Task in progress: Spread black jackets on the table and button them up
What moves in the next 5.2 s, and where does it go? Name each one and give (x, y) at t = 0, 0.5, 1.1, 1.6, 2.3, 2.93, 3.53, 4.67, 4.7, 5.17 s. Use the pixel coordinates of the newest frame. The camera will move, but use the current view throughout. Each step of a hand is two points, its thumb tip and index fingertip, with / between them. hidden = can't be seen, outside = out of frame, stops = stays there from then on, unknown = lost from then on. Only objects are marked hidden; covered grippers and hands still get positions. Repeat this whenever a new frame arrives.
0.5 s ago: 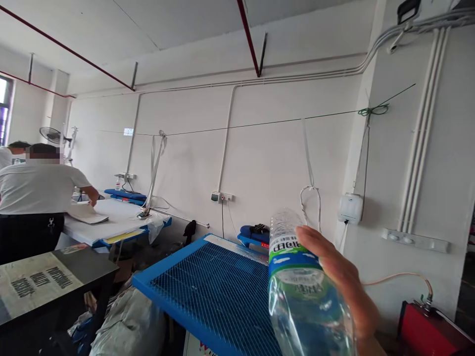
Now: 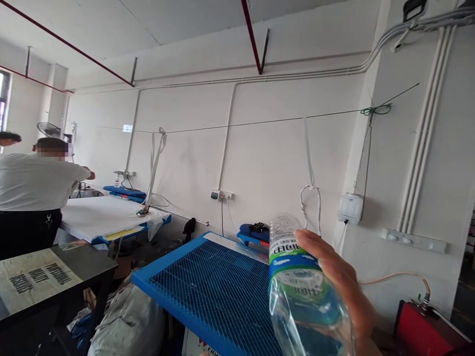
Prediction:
clear plastic water bottle: (303, 294) (269, 345) outside outside outside outside outside (408, 346) (407, 349) outside
green bottle cap: hidden outside outside outside outside outside outside (414, 343) (412, 345) outside
right hand: (305, 292)/(326, 264) outside/(258, 304) outside outside outside outside outside (403, 346)/(413, 349) (403, 348)/(413, 352) outside

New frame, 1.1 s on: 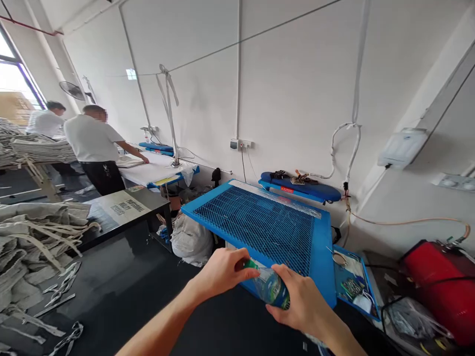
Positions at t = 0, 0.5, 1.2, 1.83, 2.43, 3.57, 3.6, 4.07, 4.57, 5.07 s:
clear plastic water bottle: (270, 286) (281, 335) (283, 340) (286, 338) (286, 337) (409, 268) (407, 269) (405, 280) (406, 278) (408, 275)
green bottle cap: (249, 265) (256, 282) (260, 284) (266, 286) (277, 288) (417, 267) (414, 268) (411, 279) (412, 277) (413, 274)
left hand: (261, 270)/(245, 271) (257, 284)/(260, 284) (269, 289)/(265, 289) (278, 287)/(272, 292) (289, 292)/(281, 295) (336, 248)/(336, 248) (335, 247)/(335, 246) (329, 247)/(331, 248) (346, 250)/(346, 252) (336, 254)/(333, 252)
right hand: (270, 303)/(268, 270) (283, 317)/(259, 315) (279, 326)/(260, 306) (275, 325)/(267, 303) (278, 327)/(273, 302) (404, 267)/(413, 271) (403, 268)/(412, 272) (397, 281)/(409, 282) unknown

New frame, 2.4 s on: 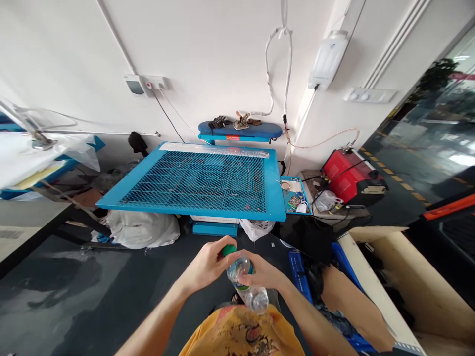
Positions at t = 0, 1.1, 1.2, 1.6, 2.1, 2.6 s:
clear plastic water bottle: (246, 281) (326, 174) (325, 175) (323, 182) (324, 181) (325, 179)
green bottle cap: (229, 251) (330, 171) (328, 173) (326, 180) (327, 178) (328, 177)
left hand: (239, 251)/(234, 254) (282, 180)/(282, 180) (281, 179)/(281, 179) (277, 181)/(278, 181) (288, 178)/(289, 179) (282, 185)/(280, 183)
right hand: (236, 281)/(230, 260) (323, 175)/(328, 175) (323, 176)/(327, 175) (319, 184)/(325, 182) unknown

